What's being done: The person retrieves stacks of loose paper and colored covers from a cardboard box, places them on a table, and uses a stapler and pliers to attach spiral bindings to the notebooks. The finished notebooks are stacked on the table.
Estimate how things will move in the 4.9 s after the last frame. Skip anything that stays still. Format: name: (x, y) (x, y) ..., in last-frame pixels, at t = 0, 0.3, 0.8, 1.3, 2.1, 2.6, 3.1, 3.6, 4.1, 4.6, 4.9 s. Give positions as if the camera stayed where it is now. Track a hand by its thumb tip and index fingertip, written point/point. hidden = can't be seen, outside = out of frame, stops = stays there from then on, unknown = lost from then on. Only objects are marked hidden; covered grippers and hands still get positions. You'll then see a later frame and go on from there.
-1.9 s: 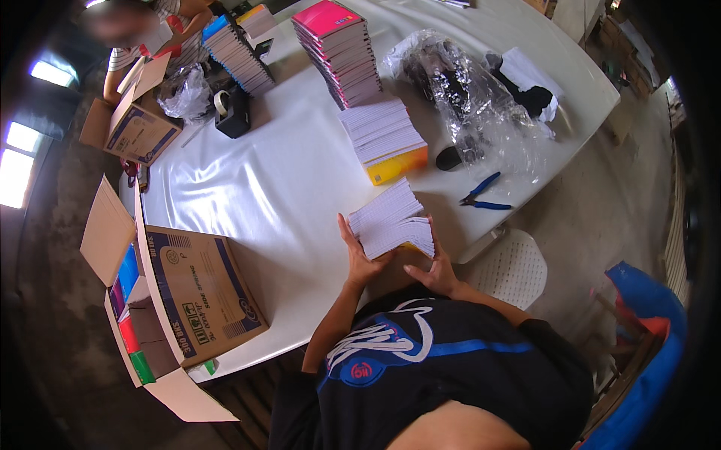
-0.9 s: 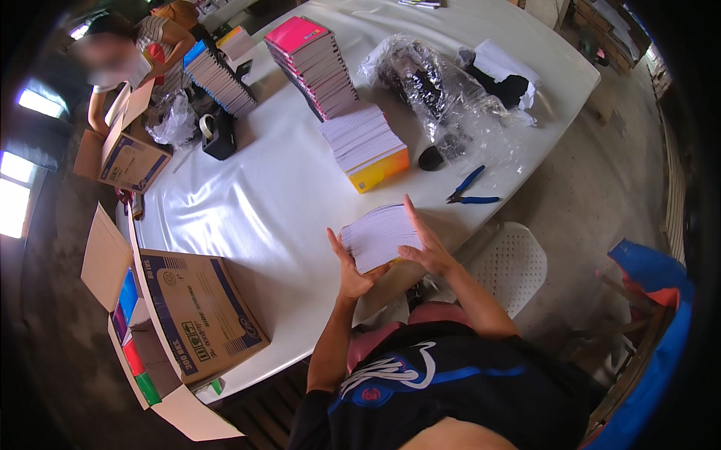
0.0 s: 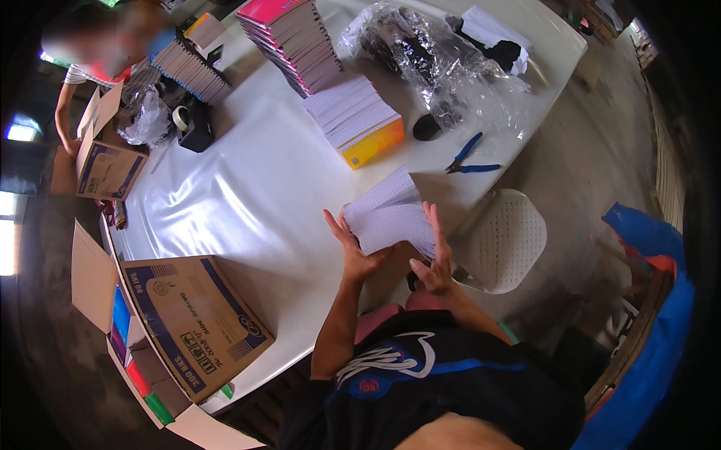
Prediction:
thick stack of paper with yellow covers: (390, 214) (390, 213) (380, 166) (386, 153) (391, 158) stops
thinner stack of paper with yellow covers: hidden hidden hidden hidden (201, 348) (201, 348) (230, 333) (255, 320) (276, 308) (275, 310) (271, 313)
open cardboard box of notebooks: (180, 328) (180, 328) (180, 328) (180, 328) (180, 328) (189, 323) (185, 324) (204, 313) (215, 303) stops
left hand: (396, 244)/(320, 212) (399, 241)/(323, 208) (389, 197)/(310, 166) (398, 195)/(344, 150) (338, 442)/(324, 415) (206, 434)/(159, 415) (201, 428)/(173, 411) (204, 417)/(183, 412) (199, 412)/(177, 395) (200, 411)/(181, 404) (208, 412)/(181, 404)
right hand: (412, 263)/(435, 209) (399, 296)/(432, 238) (407, 216)/(448, 166) (402, 183)/(417, 130) (270, 225)/(220, 174) (178, 363)/(184, 344) (246, 303)/(258, 285) (266, 308)/(259, 279) (265, 331)/(252, 293) (258, 331)/(243, 296) (254, 340)/(255, 307)

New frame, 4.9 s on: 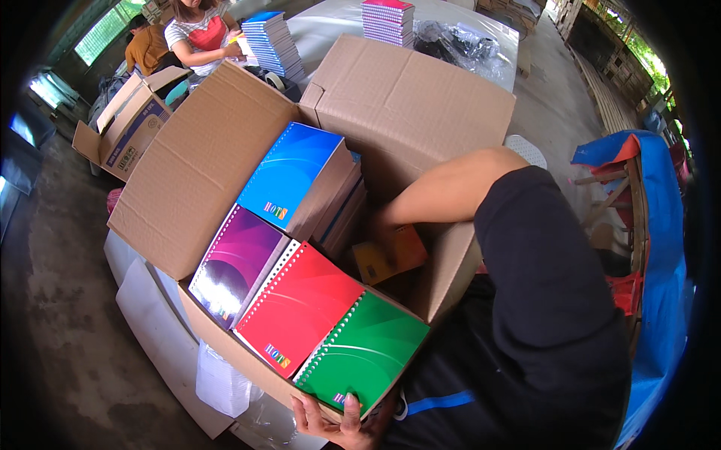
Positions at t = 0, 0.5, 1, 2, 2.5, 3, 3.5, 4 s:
thinner stack of paper with yellow covers: (390, 254) (397, 250) (400, 243) (364, 189) (523, 105) (459, 147) (468, 140) (460, 134)
open cardboard box of notebooks: (321, 256) (327, 248) (326, 241) (332, 241) (309, 276) (290, 261) stops
left hand: (374, 395)/(334, 394) (387, 394)/(355, 389) (387, 391)/(357, 384) (396, 385)/(347, 388) (396, 445)/outside (533, 179)/(490, 149) (487, 146)/(450, 129) (471, 137)/(449, 130)
right hand: (397, 269)/(374, 250) (391, 275)/(378, 260) (378, 267)/(380, 264) (411, 212)/(367, 144) (538, 122)/(537, 85) (477, 146)/(458, 125) (499, 135)/(488, 106) (488, 158)/(488, 127)

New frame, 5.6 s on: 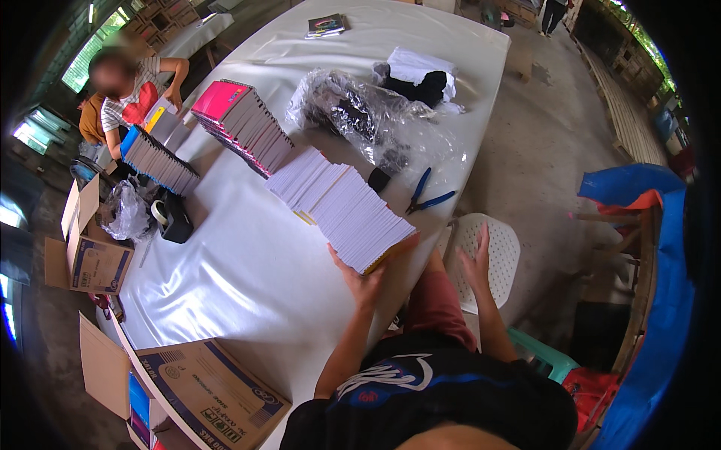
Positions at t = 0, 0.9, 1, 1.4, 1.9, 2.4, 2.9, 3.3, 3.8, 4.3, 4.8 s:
thinner stack of paper with yellow covers: (377, 240) (385, 254) (386, 255) (380, 254) (370, 253) (374, 250) (380, 254) (384, 250) (385, 252) (362, 276) (344, 296)
clear plastic bag of coils: (360, 118) (315, 86) (313, 84) (324, 90) stops
white plastic stool: (484, 261) (484, 261) (484, 261) (484, 261) (475, 270) (481, 261) (505, 229) hidden hidden hidden hidden
left hand: (388, 259)/(327, 246) (396, 278)/(340, 266) (397, 279)/(340, 266) (394, 275)/(338, 264) (379, 269)/(327, 255) (382, 265)/(331, 253) (393, 267)/(343, 255) (397, 265)/(346, 251) (376, 256)/(332, 248) (362, 260)/(327, 260) (360, 292)/(333, 289)
right hand: (456, 249)/(483, 225) (331, 111)/(343, 105) (329, 110)/(337, 97) (429, 106)/(429, 89) (478, 298)/(504, 293) (482, 279)/(511, 269) (445, 139)/(465, 130) (441, 139)/(464, 129) (394, 143)/(387, 122) (411, 120)/(399, 108) (408, 101)/(398, 97)

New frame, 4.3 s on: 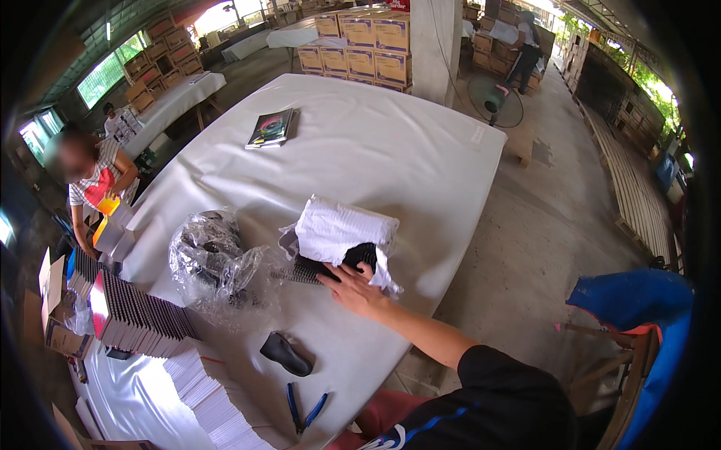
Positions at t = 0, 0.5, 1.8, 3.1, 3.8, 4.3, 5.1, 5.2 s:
black binding tool: (286, 354) (286, 354) (286, 354) (286, 354) (286, 354) (286, 354) (289, 331) (306, 403)
black spiral coil: hidden hidden (317, 284) (314, 402) (320, 427) (327, 430) (349, 436) (349, 436)
left hand: (261, 433)/(231, 423) (264, 449)/(242, 440) (296, 436)/(247, 444) (312, 436)/(294, 432) (316, 428)/(292, 432) (319, 426)/(285, 432) (327, 441)/(298, 447) (327, 442)/(299, 448)
right hand: (333, 294)/(319, 278) (332, 268)/(321, 261) (325, 302)/(336, 291) (318, 412)/(305, 399) (317, 432)/(306, 433) (325, 435)/(312, 430) (311, 324)/(288, 317) (319, 395)/(299, 396)

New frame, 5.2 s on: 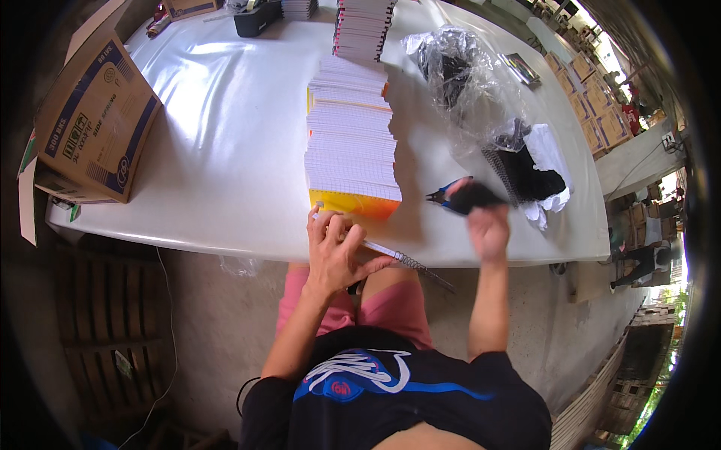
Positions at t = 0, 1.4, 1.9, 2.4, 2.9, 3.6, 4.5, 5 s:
black binding tool: (475, 198) (394, 244) (447, 246) (455, 154) stops
blue-handled pliers: (445, 197) (445, 197) (445, 197) (445, 197) (456, 211) (438, 278) (477, 237) (470, 217)
yellow-orange notebook: (356, 237) (387, 249) (411, 250) (415, 254) (421, 235) (419, 221) (273, 197) (238, 195)
black spiral coil: (425, 271) (407, 262) (413, 248) (416, 250) (423, 233) (431, 220) (246, 176) (219, 183)
left hand: (390, 258)/(359, 236) (399, 264)/(360, 222) (422, 265)/(383, 217) (404, 240)/(384, 222) (402, 243)/(400, 227) (402, 242)/(405, 226) (241, 221)/(217, 208) (246, 212)/(232, 189)
right hand: (468, 209)/(457, 191) (412, 255)/(398, 241) (425, 243)/(418, 225) (465, 180)/(459, 153) (455, 229)/(467, 217) (423, 296)/(446, 259) (468, 247)/(483, 225) (404, 214)/(430, 183)

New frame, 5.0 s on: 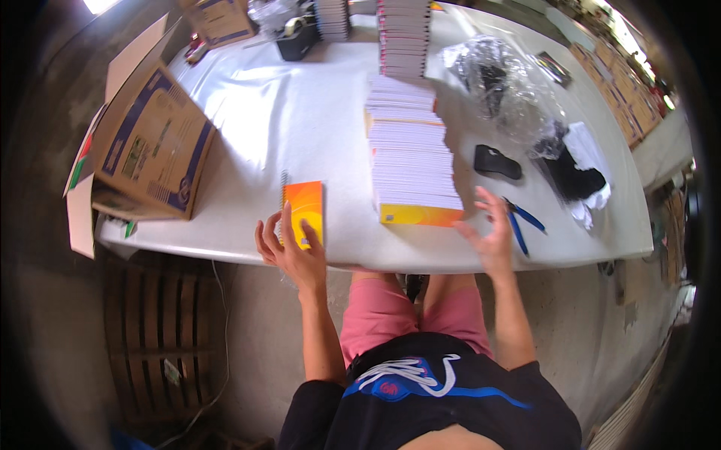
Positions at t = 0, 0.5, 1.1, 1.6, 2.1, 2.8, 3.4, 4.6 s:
yellow-orange notebook: hidden (421, 211) (423, 218) (418, 220) (414, 228) (414, 229) (418, 231) (422, 234)
black spiral coil: hidden hidden hidden (544, 170) (559, 191) (483, 240) (480, 246) (478, 251)
left hand: (312, 228)/(298, 208) (425, 216)/(434, 196) (420, 223)/(433, 209) (424, 237)/(430, 221) (438, 243)/(435, 224) (455, 242)/(427, 225) (456, 247)/(433, 233) (457, 248)/(433, 228)
right hand: (460, 222)/(481, 191) (445, 234)/(453, 220) (424, 260)/(452, 230) (542, 183)/(546, 166) (567, 195)/(565, 174) (474, 241)/(474, 230) (469, 252)/(466, 239) (471, 248)/(468, 233)

